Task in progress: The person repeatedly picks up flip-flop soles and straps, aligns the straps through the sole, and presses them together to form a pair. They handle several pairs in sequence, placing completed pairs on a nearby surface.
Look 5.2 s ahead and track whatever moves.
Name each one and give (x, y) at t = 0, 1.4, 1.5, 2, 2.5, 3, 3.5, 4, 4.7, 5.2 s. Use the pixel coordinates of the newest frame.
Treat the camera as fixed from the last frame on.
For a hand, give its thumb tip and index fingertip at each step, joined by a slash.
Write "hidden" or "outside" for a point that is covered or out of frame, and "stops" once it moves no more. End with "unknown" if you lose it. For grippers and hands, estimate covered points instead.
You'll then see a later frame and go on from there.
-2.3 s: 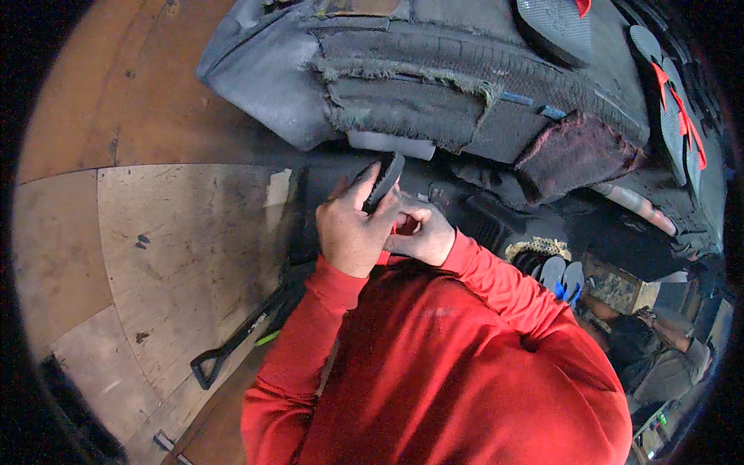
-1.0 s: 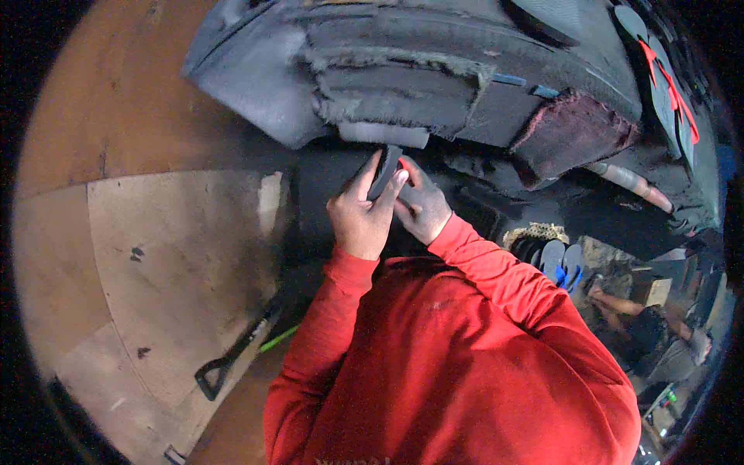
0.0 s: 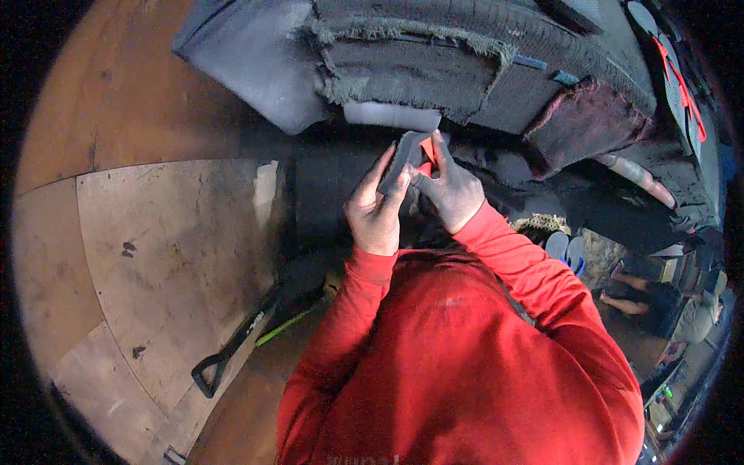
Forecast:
black flip-flop with orange-red straps: (405, 165) (365, 201) (372, 211) (379, 209) (387, 216) (402, 206) (402, 185) (380, 171) (401, 169) (387, 168)
left hand: (401, 175)/(388, 148) (350, 246)/(339, 225) (353, 269)/(337, 245) (414, 184)/(392, 145) (408, 234)/(376, 174) (417, 190)/(414, 154) (412, 208)/(396, 168) (396, 161)/(369, 145) (407, 165)/(401, 147) (398, 168)/(377, 143)
right hand: (420, 190)/(403, 163) (396, 190)/(400, 158) (394, 210)/(417, 154) (395, 185)/(383, 152) (396, 211)/(393, 145) (415, 172)/(402, 154) (401, 218)/(396, 176) (374, 230)/(370, 191) (414, 219)/(405, 172) (388, 216)/(385, 182)

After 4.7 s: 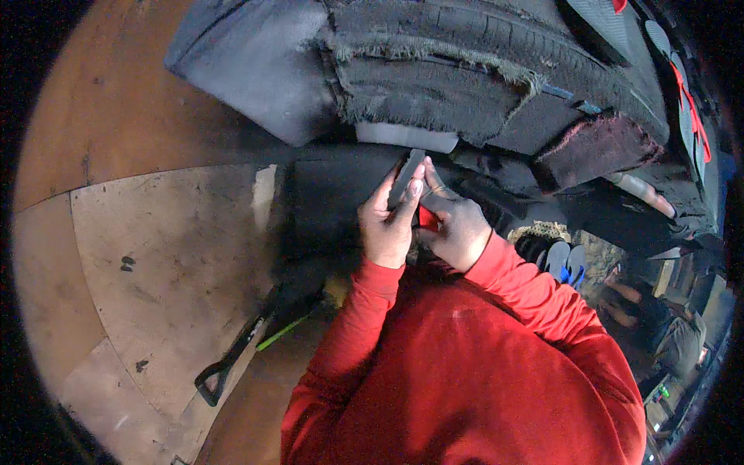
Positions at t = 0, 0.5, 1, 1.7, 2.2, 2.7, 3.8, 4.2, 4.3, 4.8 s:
black flip-flop with orange-red straps: (408, 184) (395, 183) (399, 186) (404, 185) (393, 186) (438, 200) (411, 195) (381, 187) (363, 208) (410, 219)
left hand: (416, 182)/(409, 160) (408, 186)/(385, 158) (412, 174)/(393, 162) (416, 167)/(410, 165) (355, 236)/(348, 217) (361, 210)/(368, 188) (415, 168)/(400, 163) (372, 237)/(340, 216) (355, 271)/(320, 252) (406, 175)/(396, 163)
right hand: (420, 234)/(412, 186) (394, 230)/(391, 196) (407, 228)/(405, 190) (413, 232)/(412, 188) (395, 242)/(360, 219) (463, 217)/(461, 192) (411, 237)/(390, 249) (432, 160)/(411, 157) (418, 169)/(396, 166) (427, 175)/(410, 170)

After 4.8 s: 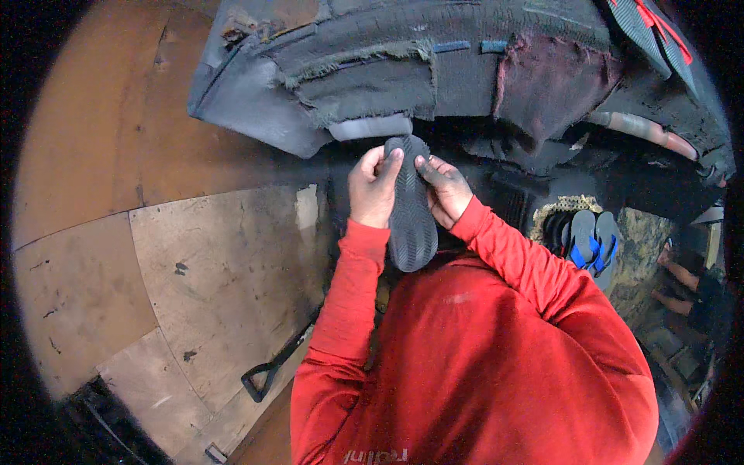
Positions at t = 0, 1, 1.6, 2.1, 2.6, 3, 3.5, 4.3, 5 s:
black flip-flop with orange-red straps: (410, 203) (430, 206) (434, 220) (388, 176) (384, 175) (397, 170) (372, 200) (412, 182) (384, 175)
left hand: (397, 164)/(391, 157) (367, 209)/(370, 183) (410, 192)/(426, 184) (390, 167)/(385, 157) (385, 157)/(375, 163) (397, 163)/(384, 151) (383, 180)/(367, 151) (412, 186)/(406, 152) (387, 164)/(367, 153)
right hand: (417, 161)/(403, 160) (485, 213)/(449, 218) (427, 246)/(427, 190) (405, 221)/(401, 171) (390, 219)/(380, 201) (411, 207)/(401, 183) (389, 227)/(374, 209) (421, 196)/(412, 169) (395, 218)/(385, 194)

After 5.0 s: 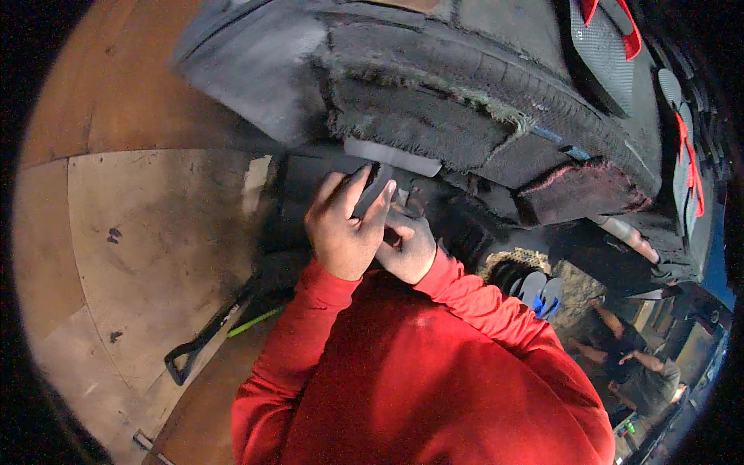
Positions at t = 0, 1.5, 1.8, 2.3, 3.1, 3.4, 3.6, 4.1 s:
black flip-flop with orange-red straps: (374, 198) (429, 146) (458, 119) (458, 108) (499, 100) (528, 94) (533, 89) (577, 270)
black flip-flop with orange-red straps: (603, 44) (603, 44) (603, 44) (609, 157) (601, 172) (576, 167) (566, 153) (556, 323)
left hand: (385, 191)/(367, 170) (376, 279)/(309, 205) (435, 251)/(388, 166) (437, 235)/(381, 148) (428, 245)/(444, 176) (550, 155)/(525, 98) (552, 117)/(524, 64) (545, 289)/(563, 286)
right hand: (368, 243)/(365, 215) (510, 235)/(582, 169) (557, 104)/(605, 47) (559, 267)/(591, 205) (534, 247)/(543, 202) (458, 237)/(487, 200) (479, 230)/(511, 183) (477, 309)/(466, 303)

